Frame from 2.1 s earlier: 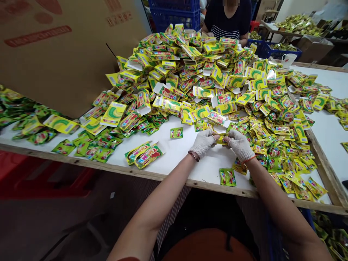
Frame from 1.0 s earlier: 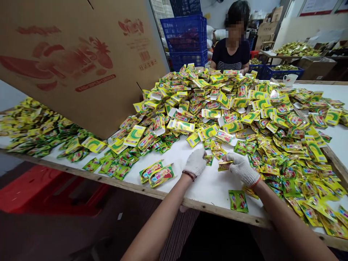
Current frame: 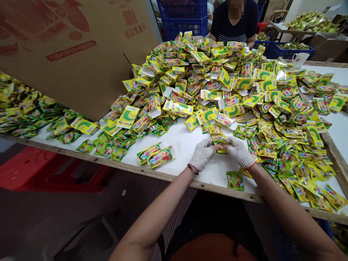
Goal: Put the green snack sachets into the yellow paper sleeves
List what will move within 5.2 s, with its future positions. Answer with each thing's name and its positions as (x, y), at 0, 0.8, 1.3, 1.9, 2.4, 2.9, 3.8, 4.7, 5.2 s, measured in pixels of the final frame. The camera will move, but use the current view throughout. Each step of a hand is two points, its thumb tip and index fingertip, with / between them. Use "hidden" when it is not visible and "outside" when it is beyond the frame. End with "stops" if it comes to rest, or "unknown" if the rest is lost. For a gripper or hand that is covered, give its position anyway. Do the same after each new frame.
yellow paper sleeve: (223, 120) (230, 123) (221, 149) (222, 151) (224, 150) (216, 153) (165, 153) stops
bunch of snack sachets: (221, 147) (244, 132) (231, 147) (229, 150) hidden hidden hidden hidden hidden
bunch of snack sachets: hidden hidden hidden hidden hidden hidden (239, 132) (226, 140) (226, 140)
left hand: (221, 145)/(219, 143) (226, 128)/(227, 121) (226, 155)/(220, 143) (224, 152)/(220, 145) (227, 149)/(223, 144) (222, 152)/(219, 142) (215, 130)/(216, 127) (230, 137)/(227, 137) (229, 139)/(228, 137)
right hand: (223, 146)/(225, 147) (245, 129)/(242, 128) (229, 143)/(229, 144) (229, 149)/(226, 148) (229, 149)/(229, 149) (221, 156)/(218, 155) (239, 138)/(241, 132) (232, 135)/(235, 139) (227, 141)/(229, 136)

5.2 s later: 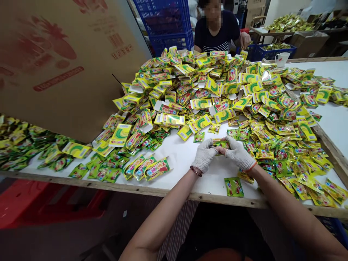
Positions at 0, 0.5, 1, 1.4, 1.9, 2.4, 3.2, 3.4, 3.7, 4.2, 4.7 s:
yellow paper sleeve: (201, 124) (206, 117) (213, 134) (212, 152) (214, 156) (218, 157) (216, 155) (218, 156) (216, 152) (211, 153) (211, 149)
bunch of snack sachets: (220, 146) (226, 141) (227, 144) (228, 143) (224, 155) (225, 155) (222, 152) (224, 153) hidden hidden hidden
left hand: (223, 145)/(221, 142) (203, 123)/(202, 119) (223, 149)/(208, 128) (216, 156)/(210, 147) (215, 158)/(211, 151) (217, 159)/(213, 152) (216, 157)/(212, 149) (218, 158)/(214, 150) (217, 156)/(211, 146) (215, 158)/(211, 145) (211, 152)/(204, 141)
right hand: (220, 147)/(223, 142) (224, 142)/(225, 139) (225, 143)/(226, 140) (225, 145)/(228, 143) (224, 153)/(227, 156) (224, 152)/(226, 154) (220, 152)/(223, 151) (223, 153)/(226, 154) (220, 151)/(221, 150) (213, 153)/(209, 154) (221, 146)/(219, 144)

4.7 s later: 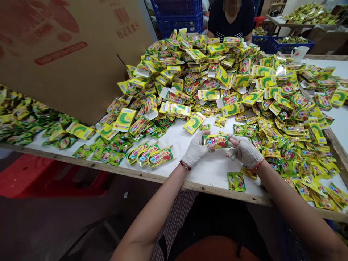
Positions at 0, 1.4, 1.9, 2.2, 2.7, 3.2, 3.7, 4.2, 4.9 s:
yellow paper sleeve: (216, 142) (219, 146) (219, 144) (216, 143) (207, 139) (214, 143) (209, 144) (203, 137) (199, 137)
left hand: (217, 145)/(209, 134) (222, 146)/(214, 140) (214, 137)/(211, 137) (212, 137)/(208, 136) (209, 137)/(202, 133) (211, 138)/(207, 136) (209, 138)/(206, 137) (202, 130)/(200, 130) (199, 130)/(199, 129)
right hand: (228, 140)/(225, 138) (230, 149)/(227, 151) (231, 144)/(232, 148) (228, 143)/(230, 146) (237, 140)/(245, 144) (231, 144)/(229, 147) (244, 145)/(249, 147) (242, 142)/(241, 142) (238, 138)/(240, 143)

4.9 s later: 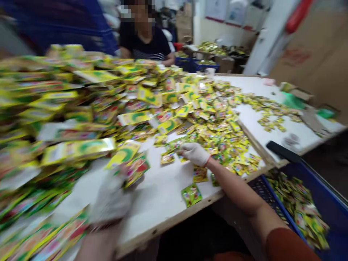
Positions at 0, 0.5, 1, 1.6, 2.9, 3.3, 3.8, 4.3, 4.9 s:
yellow paper sleeve: (135, 170) (139, 169) (136, 169) (132, 168) (137, 173) (140, 175) hidden hidden (148, 176)
bunch of snack sachets: hidden hidden (171, 141) (193, 143) (169, 157) (168, 164) (170, 161) (169, 161) (171, 166)
right hand: (181, 151)/(184, 155) (184, 152)/(192, 157) (174, 146)/(173, 142) (194, 142)/(195, 143) (169, 156)/(173, 155) (169, 161)/(171, 162) (166, 165)/(165, 160) (168, 163)/(167, 162) (170, 164)/(174, 165)

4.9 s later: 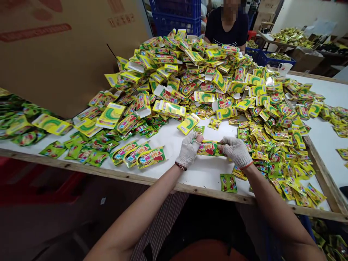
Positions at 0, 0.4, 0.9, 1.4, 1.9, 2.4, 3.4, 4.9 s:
yellow paper sleeve: (207, 148) (206, 147) (204, 147) (201, 147) (202, 149) (186, 151) (149, 161) (149, 161)
left hand: (204, 136)/(201, 141) (204, 134)/(201, 139) (199, 131)/(200, 138) (193, 129)/(199, 137) (195, 131)/(199, 140) (187, 143)/(183, 142) (230, 151)/(221, 150) (219, 139)/(215, 140)
right hand: (219, 146)/(220, 149) (217, 144)/(218, 144) (215, 147)/(210, 148) (215, 149)/(206, 148) (213, 153)/(205, 150) (221, 140)/(219, 138) unknown

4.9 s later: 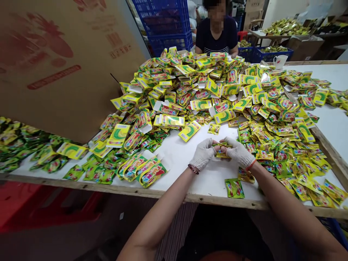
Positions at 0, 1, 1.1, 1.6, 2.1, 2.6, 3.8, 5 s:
yellow paper sleeve: (173, 121) (213, 147) (213, 149) (218, 156) (218, 154) (216, 153) (214, 156) (162, 175)
bunch of snack sachets: (221, 150) (226, 142) (226, 143) (226, 152) (225, 148) (225, 146) (220, 151) hidden
left hand: (218, 143)/(216, 144) (213, 154)/(211, 140) (213, 155)/(211, 143) (214, 161)/(217, 149) (216, 159)/(216, 147) (214, 159)/(214, 144) (213, 160)/(214, 144) (200, 144)/(200, 145)
right hand: (220, 149)/(221, 145) (225, 139)/(226, 141) (226, 141)/(227, 142) (224, 148)/(225, 151) (222, 148)/(224, 146) (221, 150)/(224, 149) (220, 151)/(227, 153) (238, 150)/(231, 142)

